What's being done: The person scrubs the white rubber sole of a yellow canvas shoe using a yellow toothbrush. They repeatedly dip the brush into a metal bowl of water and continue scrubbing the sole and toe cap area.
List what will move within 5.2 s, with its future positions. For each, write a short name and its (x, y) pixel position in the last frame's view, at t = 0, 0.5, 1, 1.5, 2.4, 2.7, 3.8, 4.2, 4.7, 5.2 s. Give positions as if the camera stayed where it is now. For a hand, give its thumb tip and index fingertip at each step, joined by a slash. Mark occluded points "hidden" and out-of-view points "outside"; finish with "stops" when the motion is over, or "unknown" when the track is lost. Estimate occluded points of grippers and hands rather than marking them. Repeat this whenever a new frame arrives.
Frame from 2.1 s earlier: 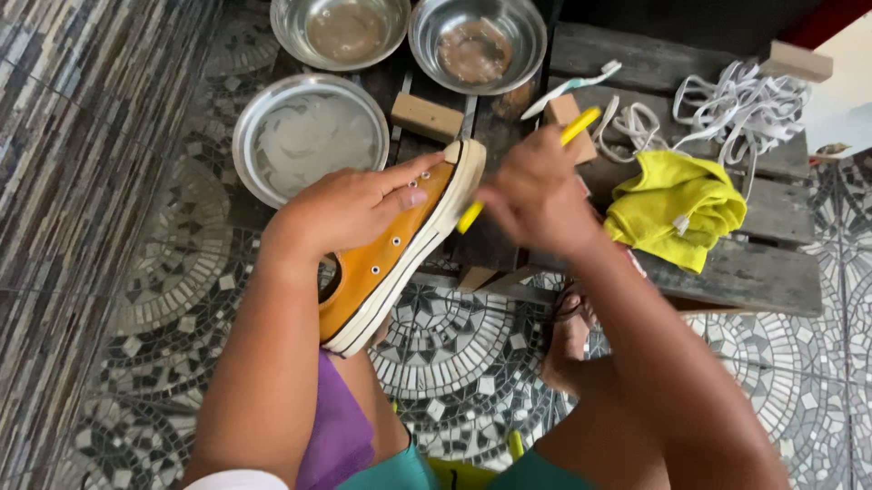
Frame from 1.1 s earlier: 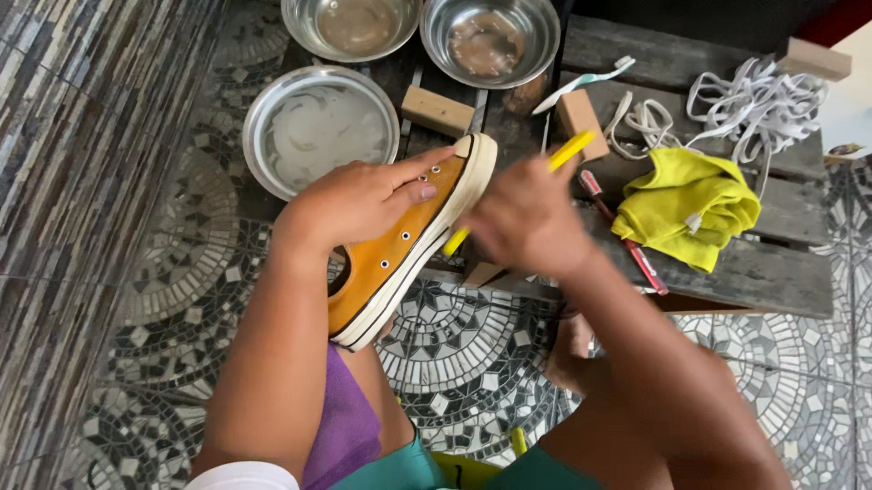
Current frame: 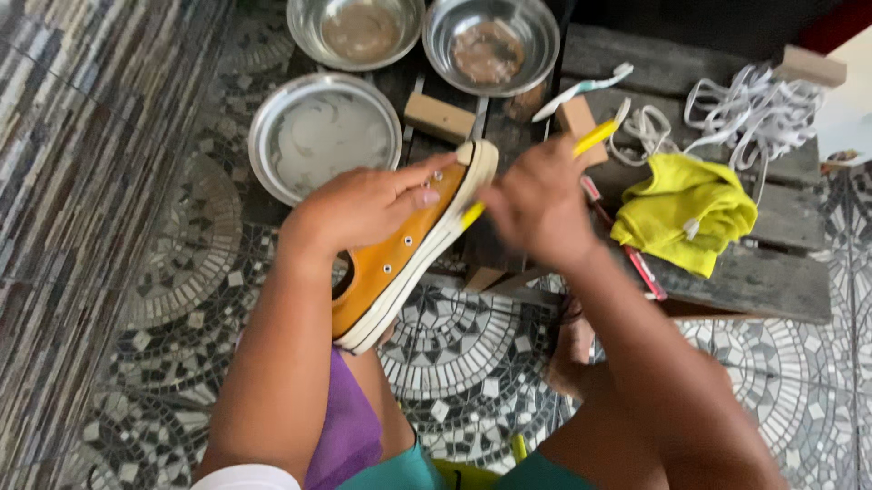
yellow toothbrush: (537, 174) (526, 184) (549, 162) (530, 175) (534, 177) (554, 152) (545, 124) (533, 139) (503, 189) (554, 150)
left hand: (432, 189)/(454, 160) (437, 191)/(453, 161) (435, 195)/(460, 162) (433, 192)/(453, 160) (432, 191)/(452, 159) (435, 192)/(455, 161) (448, 202)/(471, 172) (449, 201)/(464, 173) (442, 195)/(461, 171) (445, 192)/(463, 160)
right hand: (483, 189)/(513, 196) (473, 200)/(492, 201) (498, 160)/(523, 174) (481, 185)/(504, 199) (500, 169)/(514, 192) (519, 142)/(527, 163) (500, 136)/(525, 149) (476, 161)/(510, 180) (449, 210)/(463, 213) (513, 140)/(526, 171)

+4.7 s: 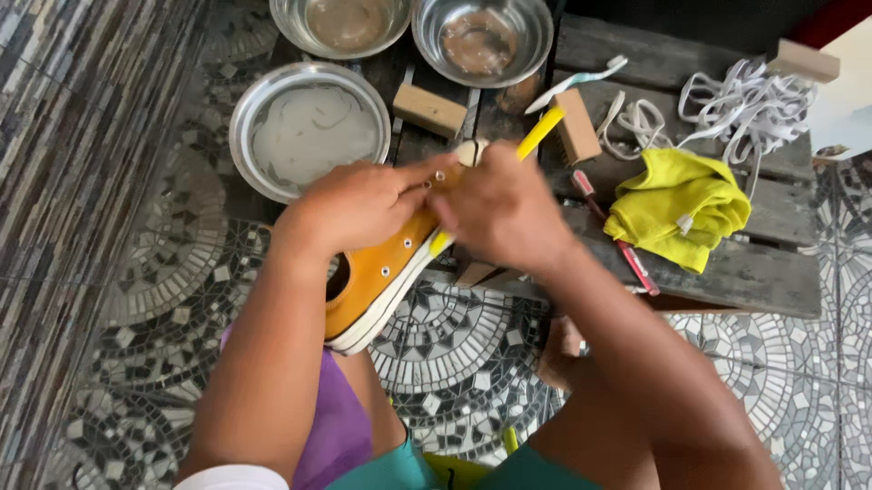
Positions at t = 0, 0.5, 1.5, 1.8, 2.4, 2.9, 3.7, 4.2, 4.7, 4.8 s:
yellow toothbrush: (496, 181) (549, 140) (556, 145) (521, 172) (552, 153) (553, 145) (521, 171) (546, 137) (515, 194) (539, 169)
left hand: (432, 188)/(453, 162) (436, 184)/(455, 150) (429, 185)/(449, 152) (427, 182)/(446, 150) (425, 178)/(444, 147) (424, 180)/(448, 149) (419, 182)/(441, 148) (426, 186)/(445, 151) (423, 183)/(443, 149) (421, 183)/(439, 148)
right hand: (441, 203)/(454, 206) (506, 130)/(520, 162) (507, 137)/(526, 161) (475, 175)/(496, 186) (511, 155)/(514, 156) (511, 154)/(515, 152) (473, 189)/(478, 187) (480, 191)/(479, 191) (476, 210)/(473, 214) (488, 182)/(501, 183)

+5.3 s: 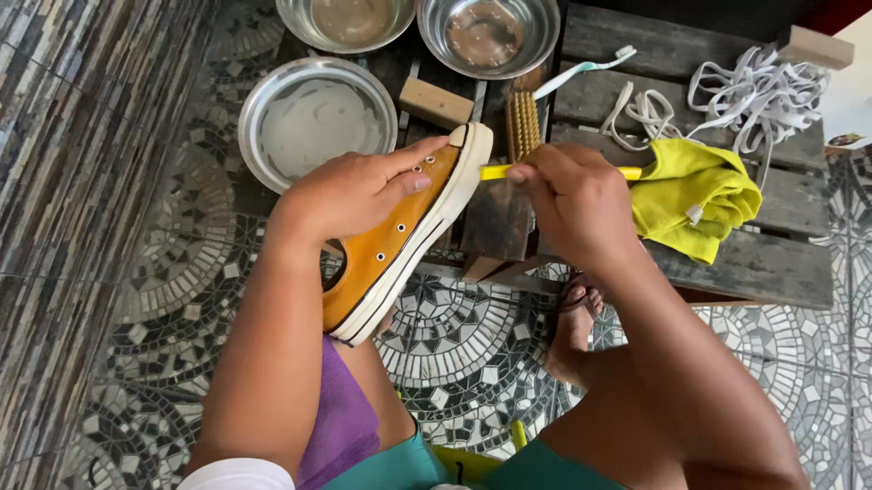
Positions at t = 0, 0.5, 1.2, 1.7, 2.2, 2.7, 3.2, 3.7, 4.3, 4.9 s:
yellow canvas shoe: (405, 234) (427, 220) (439, 221) stops
yellow toothbrush: (559, 173) (555, 216) (521, 238) (532, 228) (533, 232) (530, 229) (520, 225) (533, 228) (545, 228) (522, 221)
left hand: (423, 176)/(443, 139) (438, 172)/(453, 124) (461, 180)/(471, 123) (467, 180)/(479, 120) (470, 179)/(482, 118) (466, 176)/(478, 117) (467, 174)/(474, 117) (467, 177)/(472, 117) (465, 180)/(473, 122) (468, 185)/(478, 130)
right hand: (518, 171)/(524, 174) (528, 221)/(533, 217) (500, 243)/(500, 233) (524, 232)/(520, 231) (526, 222)/(516, 239) (521, 216)/(516, 241) (505, 222)/(511, 247) (515, 218)/(516, 243) (532, 211)/(530, 242) (509, 208)/(511, 237)

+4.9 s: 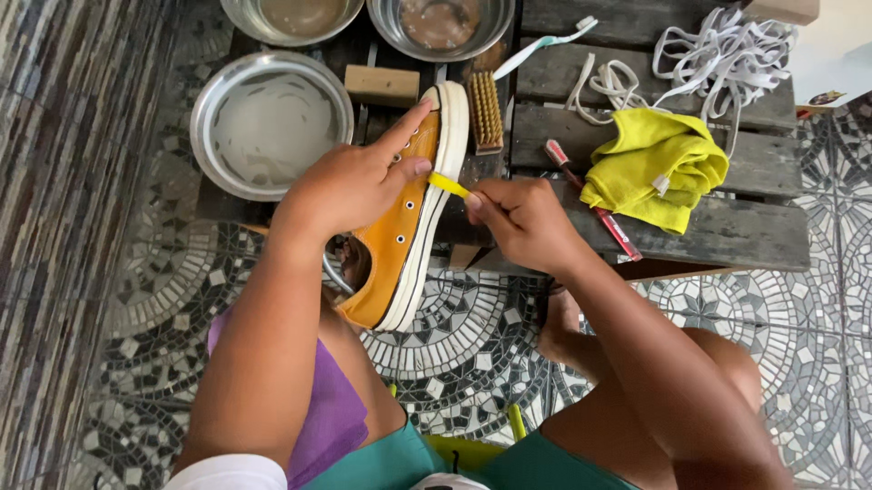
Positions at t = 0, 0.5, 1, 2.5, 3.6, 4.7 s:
yellow canvas shoe: (406, 208) (408, 208) (413, 209) (387, 239) (389, 240) (414, 203)
yellow toothbrush: (485, 204) (500, 207) (510, 205) (532, 155) (511, 177) (542, 173)
left hand: (425, 172)/(434, 115) (427, 174)/(438, 117) (433, 179)/(444, 123) (405, 193)/(424, 139) (410, 197)/(432, 140) (459, 208)/(495, 196)
right hand: (470, 192)/(476, 222) (482, 206)/(485, 228) (491, 196)/(501, 223) (502, 170)/(491, 171) (471, 207)/(465, 216) (529, 177)/(544, 164)

